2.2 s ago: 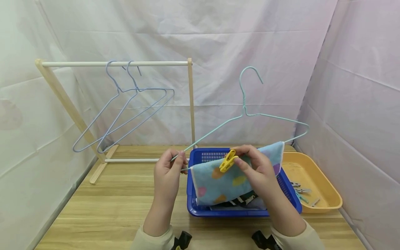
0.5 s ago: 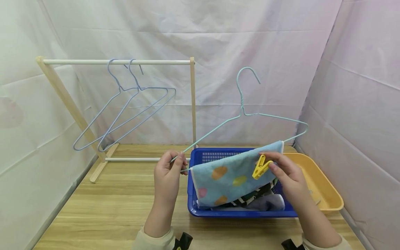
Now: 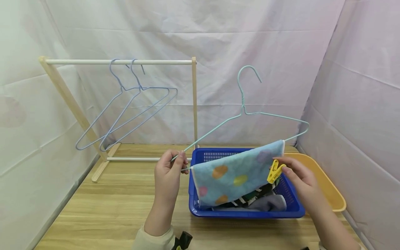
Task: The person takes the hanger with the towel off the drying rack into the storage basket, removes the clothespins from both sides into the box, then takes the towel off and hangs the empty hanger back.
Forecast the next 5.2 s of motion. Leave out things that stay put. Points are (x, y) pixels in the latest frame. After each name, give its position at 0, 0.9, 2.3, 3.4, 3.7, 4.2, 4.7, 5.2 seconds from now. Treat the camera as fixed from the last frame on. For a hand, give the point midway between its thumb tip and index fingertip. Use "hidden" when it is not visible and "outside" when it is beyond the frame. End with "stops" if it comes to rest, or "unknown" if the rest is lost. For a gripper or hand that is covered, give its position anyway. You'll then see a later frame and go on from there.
mint green wire hanger: (244, 114) (239, 114) (239, 114) (237, 111) (237, 111) (236, 107) (239, 106) (241, 105)
yellow clothespin: (275, 172) (292, 178) (306, 182) (304, 192) hidden hidden hidden hidden
left hand: (183, 157) (181, 159) (180, 159) (177, 158) (177, 157) (176, 154) (175, 152) (178, 151)
right hand: (281, 164) (298, 171) (308, 179) (312, 183) (308, 180) (291, 171) (276, 170) (256, 163)

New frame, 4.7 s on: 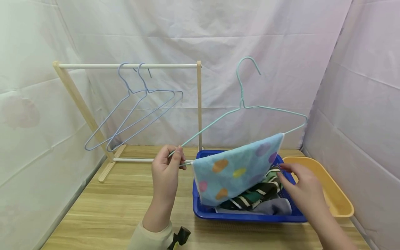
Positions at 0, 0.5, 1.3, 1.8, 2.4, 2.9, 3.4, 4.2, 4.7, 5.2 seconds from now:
mint green wire hanger: (242, 108) (244, 107) (250, 112) (254, 115) (257, 116) (254, 116) (245, 115) (232, 109) (221, 101) (218, 102)
light blue polka-dot towel: (238, 169) (239, 169) (240, 174) (242, 176) (242, 177) (242, 178) (243, 177) (242, 171) (242, 164) (240, 162)
left hand: (180, 153) (183, 151) (188, 156) (194, 159) (197, 161) (195, 159) (187, 158) (176, 156) (170, 155) (168, 154)
right hand: (280, 172) (260, 165) (250, 159) (251, 158) (249, 158) (250, 158) (252, 161) (257, 165) (258, 168) (258, 172)

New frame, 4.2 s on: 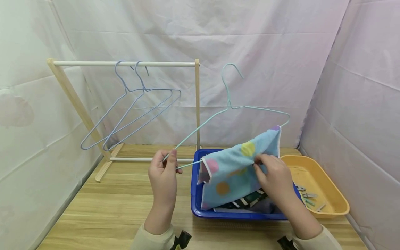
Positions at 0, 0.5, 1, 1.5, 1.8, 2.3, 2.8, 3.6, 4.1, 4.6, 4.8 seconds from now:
mint green wire hanger: (230, 108) (219, 100) (216, 100) (213, 100) (207, 97) (197, 89) (199, 95) (172, 98) (150, 101) (133, 105) (131, 107)
light blue polka-dot towel: (241, 170) (240, 163) (238, 162) (237, 161) (232, 156) (232, 179) stops
left hand: (174, 155) (167, 154) (165, 154) (164, 153) (159, 153) (156, 154) (157, 155) (126, 162) (103, 166) (87, 173) (85, 176)
right hand: (255, 164) (256, 167) (256, 171) (259, 175) (262, 175) (258, 174) (255, 173) (252, 171) (248, 169) (250, 167) (252, 166)

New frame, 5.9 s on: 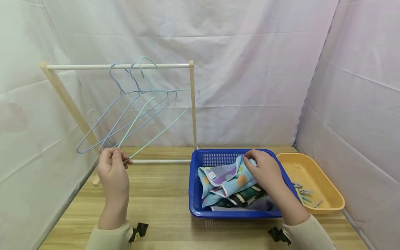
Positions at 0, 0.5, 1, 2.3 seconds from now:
left hand: (118, 153) (122, 142) (123, 141) (125, 146)
right hand: (244, 159) (241, 158) (236, 160) (243, 165)

